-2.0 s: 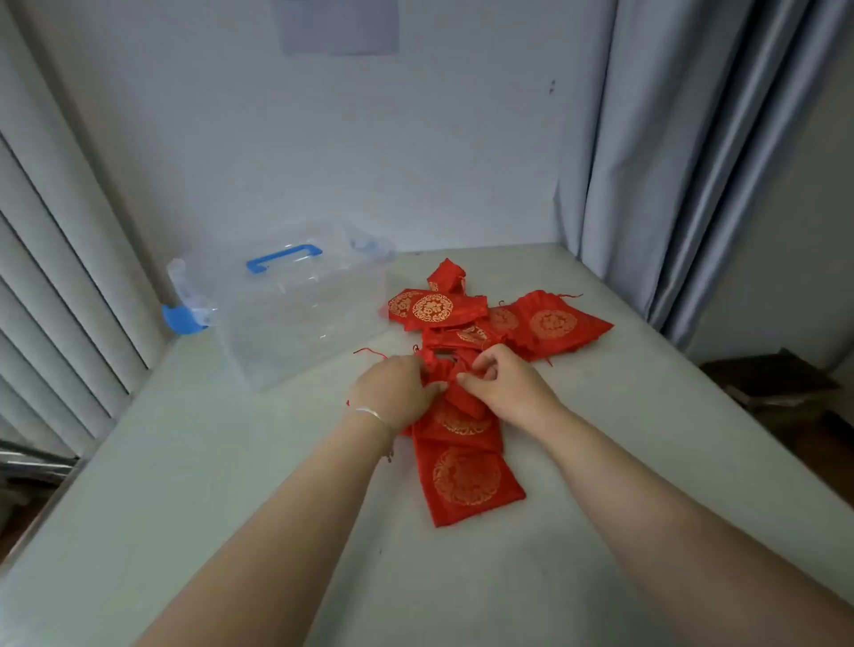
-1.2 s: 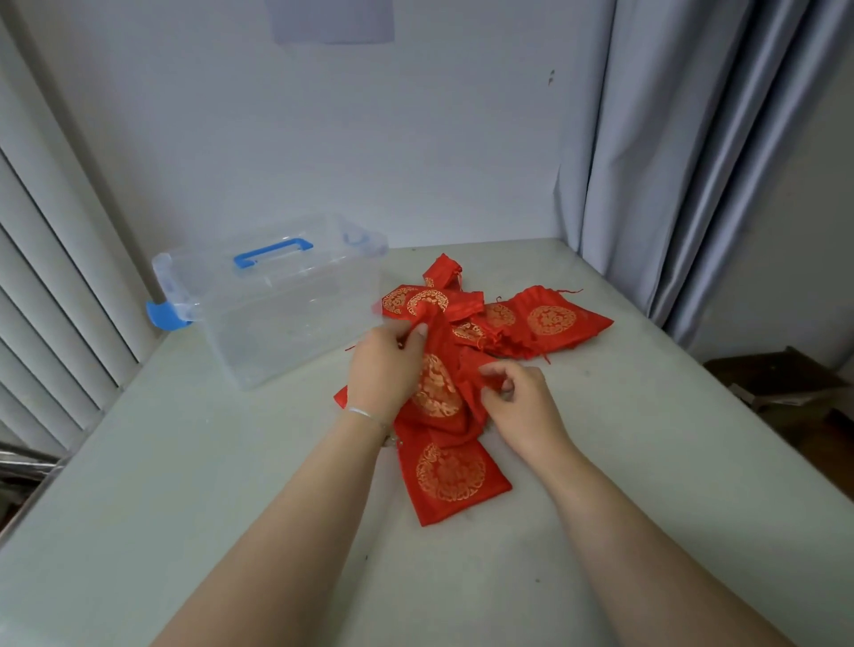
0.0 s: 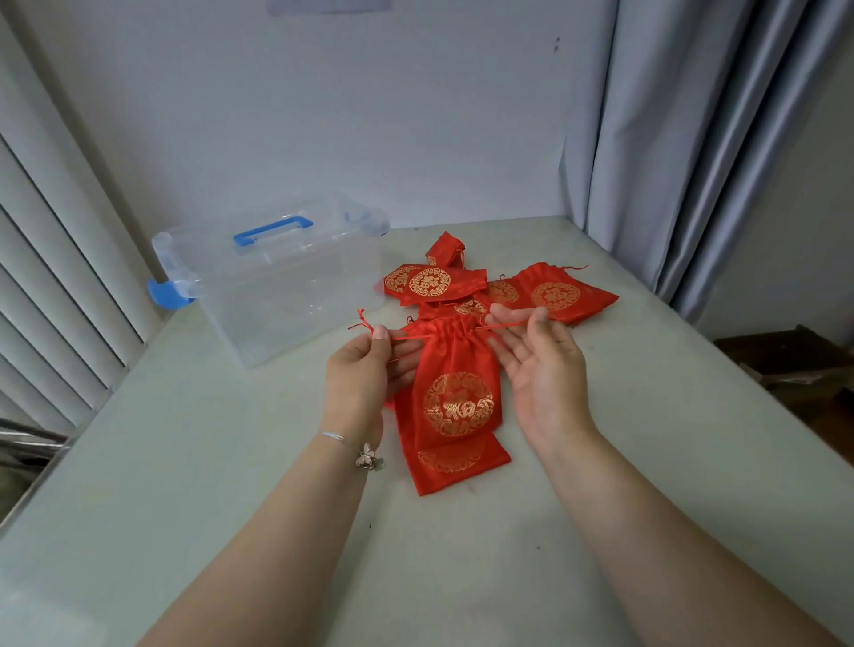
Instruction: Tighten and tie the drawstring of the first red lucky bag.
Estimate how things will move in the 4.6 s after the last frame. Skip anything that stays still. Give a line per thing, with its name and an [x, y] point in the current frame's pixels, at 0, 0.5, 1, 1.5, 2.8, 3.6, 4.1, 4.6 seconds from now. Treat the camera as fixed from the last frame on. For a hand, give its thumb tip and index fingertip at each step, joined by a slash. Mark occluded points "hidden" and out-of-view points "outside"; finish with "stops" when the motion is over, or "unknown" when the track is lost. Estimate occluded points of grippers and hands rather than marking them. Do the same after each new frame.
red drawstring lucky bag with gold emblem: [458, 384] [463, 399] [432, 428] [437, 477] [472, 429] [466, 457] [442, 426] [445, 441]
left hand: [383, 325]/[407, 336] [401, 315]/[419, 340] [429, 330]/[426, 360] [464, 383]/[470, 400] [436, 377]/[441, 360] [457, 366]/[461, 356] [449, 359]/[452, 355] [469, 361]/[468, 364]
right hand: [534, 309]/[508, 314] [529, 303]/[512, 320] [505, 319]/[485, 332] [449, 340]/[445, 349] [462, 380]/[487, 408] [470, 364]/[456, 359] [485, 361]/[480, 368] [475, 374]/[473, 381]

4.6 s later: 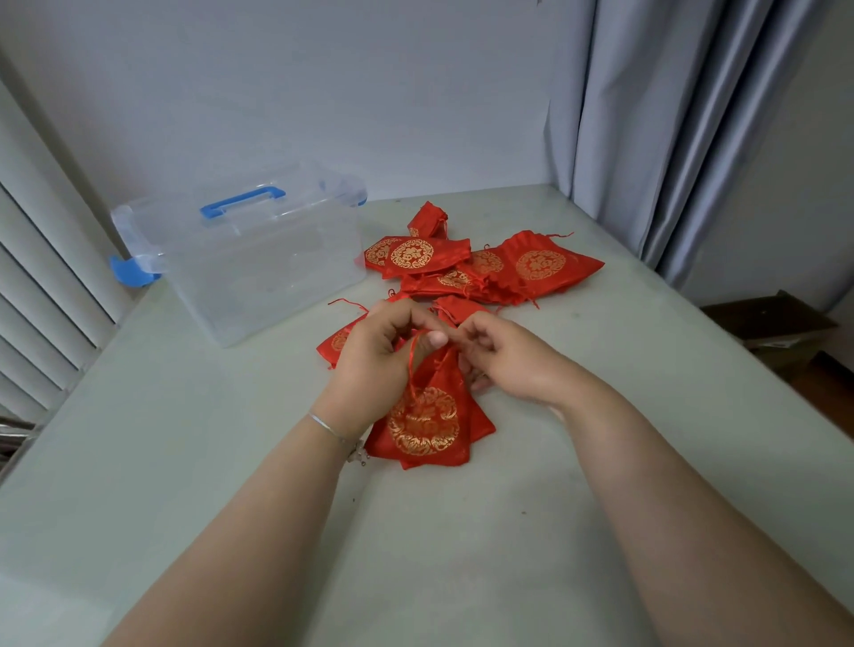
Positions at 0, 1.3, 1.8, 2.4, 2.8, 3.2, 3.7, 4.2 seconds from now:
red drawstring lucky bag with gold emblem: [427, 411] [427, 431] [455, 417] [444, 416] [434, 410] [427, 418] [417, 408] [457, 378]
left hand: [449, 329]/[448, 331] [437, 346]/[439, 349] [424, 355]/[423, 344] [432, 345]/[437, 337] [433, 337]/[439, 331] [446, 340]/[437, 341] [417, 331]/[419, 328] [426, 318]/[423, 323]
right hand: [458, 344]/[456, 350] [441, 343]/[438, 353] [432, 358]/[439, 366] [441, 336]/[443, 348] [447, 314]/[468, 355] [447, 344]/[445, 345] [456, 337]/[457, 346] [447, 335]/[457, 302]

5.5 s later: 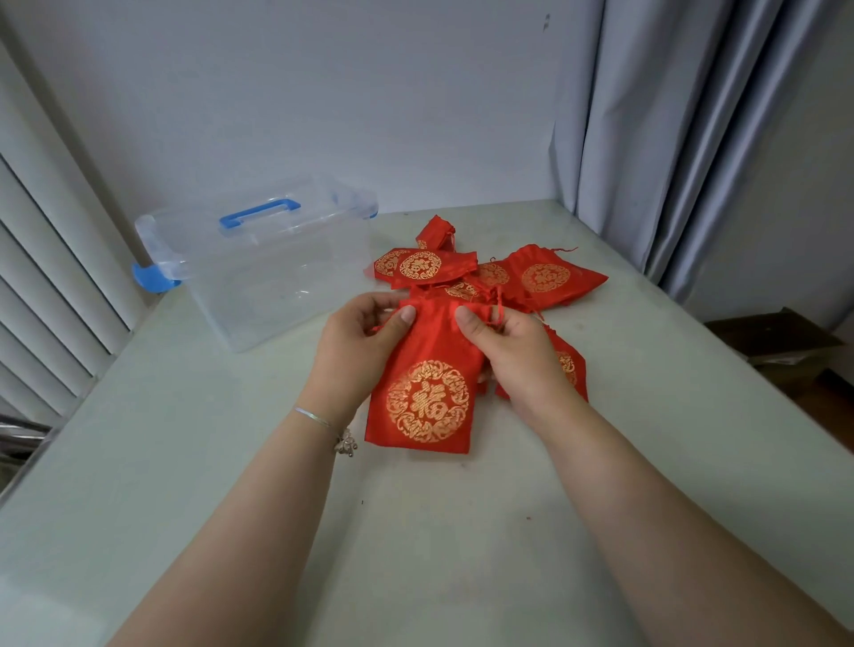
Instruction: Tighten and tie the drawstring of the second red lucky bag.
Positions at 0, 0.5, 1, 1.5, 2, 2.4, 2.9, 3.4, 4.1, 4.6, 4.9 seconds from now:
red drawstring lucky bag with gold emblem: [427, 384] [456, 385] [463, 379] [438, 409] [439, 445] [424, 439] [425, 445] [442, 443] [463, 408] [421, 414] [422, 408]
left hand: [413, 308]/[413, 300] [381, 324]/[390, 353] [368, 317]/[382, 346] [383, 290]/[403, 322] [466, 363]/[457, 335] [458, 355]/[455, 330] [451, 347]/[449, 352] [464, 380]/[452, 373] [418, 354]/[421, 344] [437, 354]/[448, 341] [438, 348]/[445, 339]
right hand: [453, 306]/[452, 327] [507, 287]/[486, 330] [581, 281]/[531, 272] [438, 335]/[437, 330] [437, 326]/[425, 341] [450, 316]/[428, 325] [464, 304]/[442, 325] [488, 306]/[468, 316] [447, 345]/[442, 372] [451, 355]/[449, 344] [453, 345]/[447, 340]

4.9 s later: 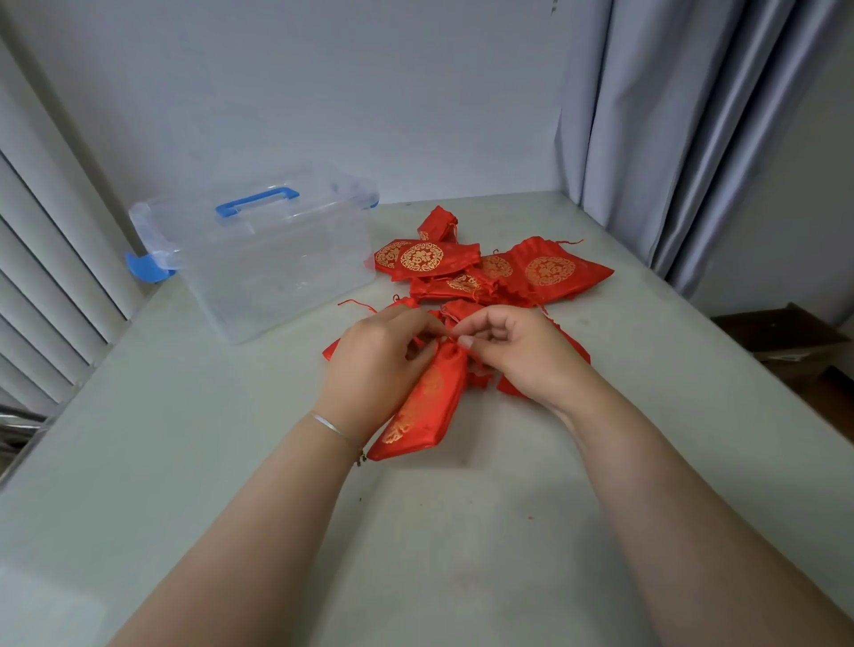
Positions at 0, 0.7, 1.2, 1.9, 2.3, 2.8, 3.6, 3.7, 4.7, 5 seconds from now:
red drawstring lucky bag with gold emblem: [423, 404] [430, 410] [448, 414] [455, 416] [434, 418] [400, 421] [430, 447] [421, 443] [412, 420] [459, 435]
left hand: [440, 342]/[447, 333] [445, 335]/[457, 333] [430, 339]/[454, 342] [446, 339]/[461, 341] [444, 340]/[447, 341] [435, 337]/[436, 352] [445, 368]/[441, 357] [449, 363]/[444, 351] [442, 327]/[443, 342] [436, 343]/[444, 349]
right hand: [455, 339]/[449, 335] [464, 336]/[461, 336] [469, 335]/[467, 337] [468, 332]/[463, 329] [458, 338]/[456, 336] [438, 350]/[437, 345] [437, 351]/[432, 344] [438, 352]/[437, 350] [466, 308]/[457, 316] [470, 307]/[475, 299]

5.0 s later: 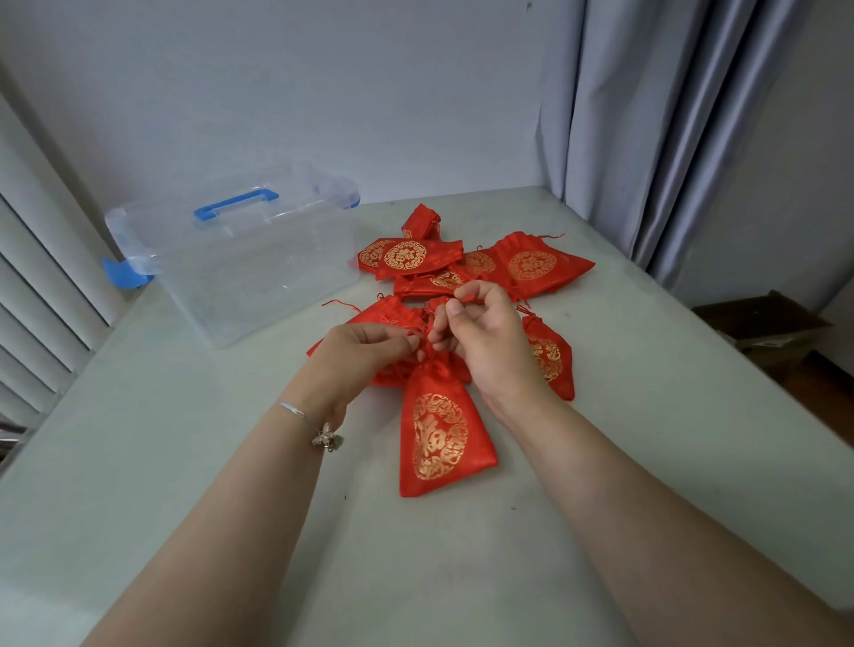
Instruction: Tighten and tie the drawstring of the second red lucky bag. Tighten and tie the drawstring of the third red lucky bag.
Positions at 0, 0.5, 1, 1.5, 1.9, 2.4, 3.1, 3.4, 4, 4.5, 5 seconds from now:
red drawstring lucky bag with gold emblem: [442, 430] [413, 425] [421, 411] [399, 405] [403, 411] [413, 396] [437, 401] [503, 369] [546, 351] stops
plain red drawstring lucky bag: [446, 309] [446, 309] [446, 309] [446, 309] [446, 309] [446, 309] [446, 309] [446, 309] [446, 309] [444, 324] [403, 319]
left hand: [417, 340]/[425, 345] [415, 348]/[418, 344] [419, 351]/[422, 337] [419, 342]/[431, 334] [433, 345]/[433, 342] [425, 337]/[433, 329] [420, 329]/[437, 314] [418, 351]/[409, 328] [401, 354]/[405, 326] [405, 318]/[419, 328] [402, 299]/[422, 338]
right hand: [449, 303]/[453, 294] [426, 326]/[426, 317] [434, 340]/[424, 343] [434, 334]/[431, 342] [438, 350]/[430, 339] [452, 330]/[449, 330] [427, 357]/[435, 322] [500, 331]/[503, 312] [485, 299]/[479, 278] [465, 333]/[463, 304] [436, 331]/[433, 322]

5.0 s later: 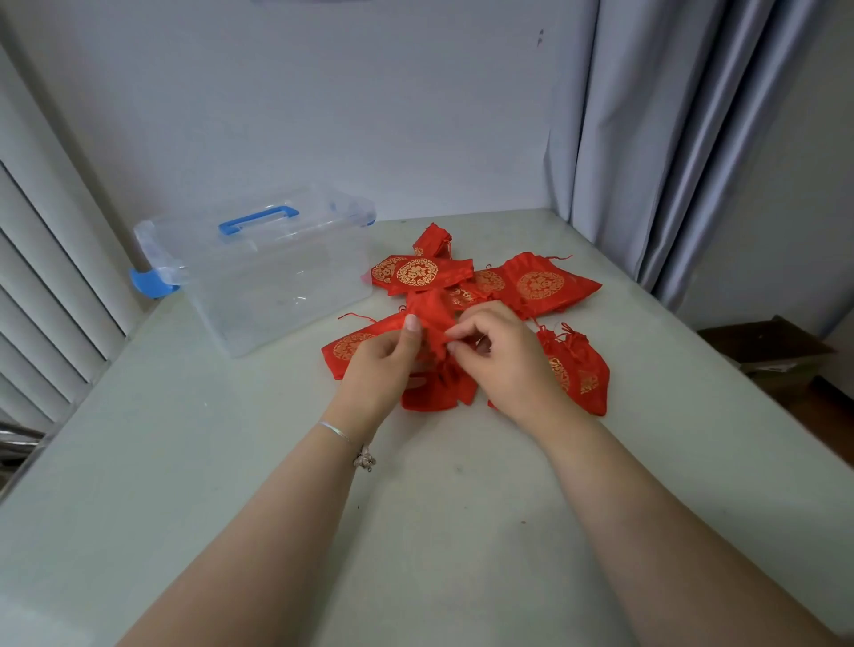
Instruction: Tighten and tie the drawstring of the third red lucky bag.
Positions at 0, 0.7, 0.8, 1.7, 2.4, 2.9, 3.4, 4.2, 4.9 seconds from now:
plain red drawstring lucky bag: [434, 334] [424, 366] [419, 365] [418, 393] [428, 397] [428, 398] [443, 410] [440, 391] [430, 372]
left hand: [418, 315]/[436, 352] [411, 311]/[427, 316] [388, 308]/[408, 314] [429, 337]/[427, 357] [447, 369]/[448, 366] [444, 363]/[431, 343] [445, 361]/[431, 337] [431, 339]/[437, 332] [409, 319]/[416, 323]
right hand: [449, 346]/[447, 337] [443, 341]/[441, 351] [447, 343]/[446, 358] [457, 310]/[450, 319] [461, 308]/[481, 291] [449, 347]/[442, 350] [445, 362]/[455, 362] [440, 338]/[441, 349] [457, 339]/[458, 344]

